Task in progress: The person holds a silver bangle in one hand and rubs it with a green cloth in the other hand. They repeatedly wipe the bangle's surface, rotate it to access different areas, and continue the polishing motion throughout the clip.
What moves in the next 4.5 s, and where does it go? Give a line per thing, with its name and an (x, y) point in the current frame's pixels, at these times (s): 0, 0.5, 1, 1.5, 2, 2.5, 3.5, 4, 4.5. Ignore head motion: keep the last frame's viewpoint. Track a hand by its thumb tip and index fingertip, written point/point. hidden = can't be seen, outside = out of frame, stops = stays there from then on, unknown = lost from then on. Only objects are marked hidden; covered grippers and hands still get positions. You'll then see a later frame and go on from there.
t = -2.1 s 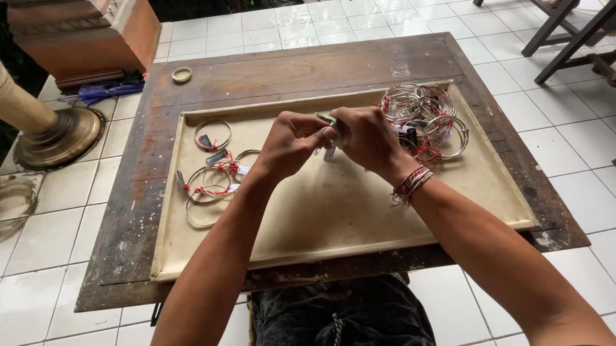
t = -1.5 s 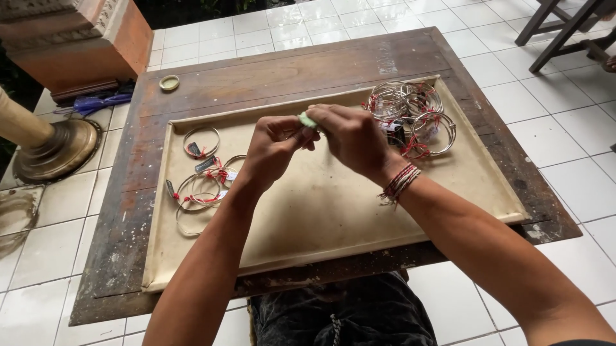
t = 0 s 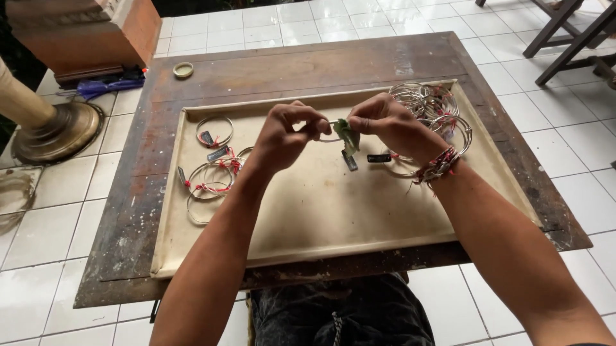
green polishing cloth: (346, 136) (350, 123) (364, 106) (353, 129) (354, 112) (355, 109) (350, 136) (343, 120) (336, 119)
silver bangle with tag: (329, 131) (336, 119) (345, 102) (337, 134) (341, 113) (339, 111) (332, 137) (330, 128) (330, 131)
left hand: (327, 124)/(330, 131) (333, 110)/(343, 121) (326, 115)/(335, 117) (330, 125)/(335, 132) (325, 117)/(336, 112) (317, 109)/(327, 111) (331, 131)/(337, 134) (324, 116)/(332, 122) (327, 117)/(334, 125)
right hand: (342, 122)/(345, 144) (352, 105)/(344, 121) (374, 86)/(358, 93) (347, 110)/(345, 128) (360, 91)/(353, 107) (360, 92)/(353, 105) (341, 125)/(344, 141) (338, 117)/(339, 110) (338, 112)/(335, 107)

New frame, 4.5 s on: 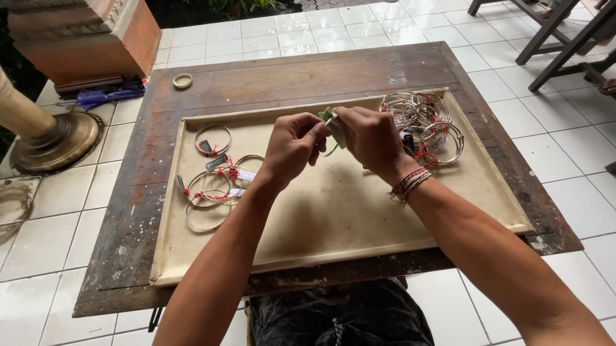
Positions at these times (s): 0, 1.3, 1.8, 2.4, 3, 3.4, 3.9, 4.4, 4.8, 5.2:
green polishing cloth: (333, 126) (334, 123) (344, 116) (347, 115) (337, 125) (334, 128) (341, 116) (341, 121) (354, 115) (390, 105)
silver bangle with tag: (327, 137) (331, 125) (331, 118) (335, 119) (332, 138) (329, 135) (338, 115) (339, 127) (344, 120) (382, 109)
left hand: (324, 124)/(331, 132) (324, 127)/(331, 131) (315, 119)/(321, 113) (317, 127)/(322, 116) (329, 131)/(338, 133) (332, 135)/(337, 138) (327, 128)/(337, 131) (334, 136)/(340, 138) (326, 125)/(328, 110) (225, 90)/(231, 87)
right hand: (335, 120)/(332, 114) (341, 115)/(338, 115) (345, 104)/(343, 108) (348, 104)/(347, 103) (340, 113)/(335, 111) (336, 120)/(331, 120) (342, 108)/(337, 112) (345, 111)/(342, 111) (357, 102)/(356, 92) (390, 95)/(394, 93)

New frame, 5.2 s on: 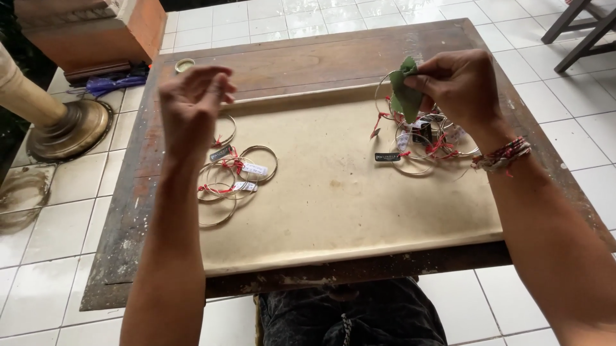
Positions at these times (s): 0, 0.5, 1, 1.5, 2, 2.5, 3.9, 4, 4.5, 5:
green polishing cloth: (406, 90) (414, 99) (444, 69) (470, 53) (432, 67) (358, 119) (359, 166) (359, 166) (360, 153) (364, 155)
silver bangle with tag: (397, 96) (399, 105) (393, 116) stops
silver bangle with tag: (258, 163) (258, 163) (258, 163) (258, 167) (274, 127) (319, 144) (335, 158) (335, 158) (339, 146) (342, 144)
left hand: (226, 77)/(232, 73) (231, 95)/(234, 97) (231, 132)/(242, 129) (253, 154)/(268, 154) (264, 126)/(276, 116) (310, 144)/(316, 136) (330, 157)/(338, 148) (332, 157)/(341, 147) (338, 145)/(342, 139) (329, 140)/(334, 151)
right hand: (406, 80)/(411, 77) (412, 83)/(415, 74) (455, 42)/(455, 46) (489, 28)/(486, 48) (451, 50)/(452, 55) (372, 103)/(360, 104) (354, 150)/(355, 158) (354, 149)/(355, 156) (356, 136)/(356, 146) (365, 133)/(364, 147)

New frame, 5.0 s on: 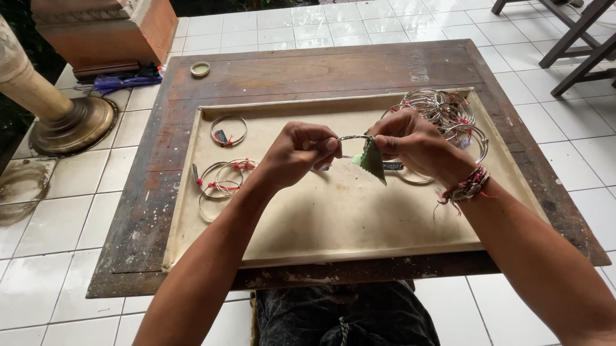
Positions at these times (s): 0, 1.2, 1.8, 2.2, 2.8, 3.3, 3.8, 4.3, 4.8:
green polishing cloth: (371, 160) (365, 166) (361, 169) (364, 162) (369, 156) (359, 144) (356, 142) (349, 132) (352, 136)
silver bangle with tag: (351, 147) (350, 155) (347, 159) (345, 150) (347, 150) (341, 142) (340, 144) (344, 145) (349, 145)
left hand: (337, 144)/(342, 155) (341, 154)/(347, 164) (334, 158)/(343, 166) (337, 136)/(344, 141) (337, 139)/(337, 158) (332, 128)/(334, 151) (336, 131)/(340, 153) (346, 144)/(350, 157) (350, 152)/(353, 161)
right hand: (373, 139)/(370, 153) (359, 149)/(357, 158) (357, 154)/(348, 156) (366, 144)/(357, 157) (369, 137)/(363, 148) (360, 128)/(348, 132) (354, 127)/(352, 128) (356, 126)/(349, 121) (358, 122)/(349, 120)

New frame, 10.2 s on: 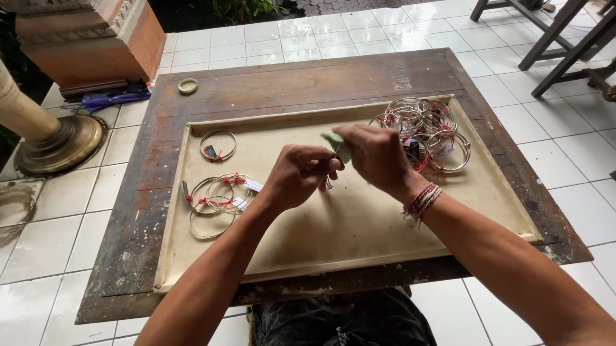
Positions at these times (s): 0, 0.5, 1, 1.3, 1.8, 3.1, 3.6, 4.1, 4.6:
green polishing cloth: (337, 146) (340, 146) (324, 149) (334, 138) (326, 151) (337, 135) (330, 150) (324, 150) (329, 147)
silver bangle with tag: (334, 158) (331, 157) (327, 162) (341, 150) (329, 163) (340, 145) (332, 160) stops
right hand: (341, 134)/(332, 132) (344, 135)/(334, 133) (332, 151)/(322, 144) (340, 135)/(333, 134) (331, 152)/(326, 142) (350, 132)/(347, 143) (341, 145)/(330, 140) (333, 148)/(324, 143) (335, 146)/(329, 141)

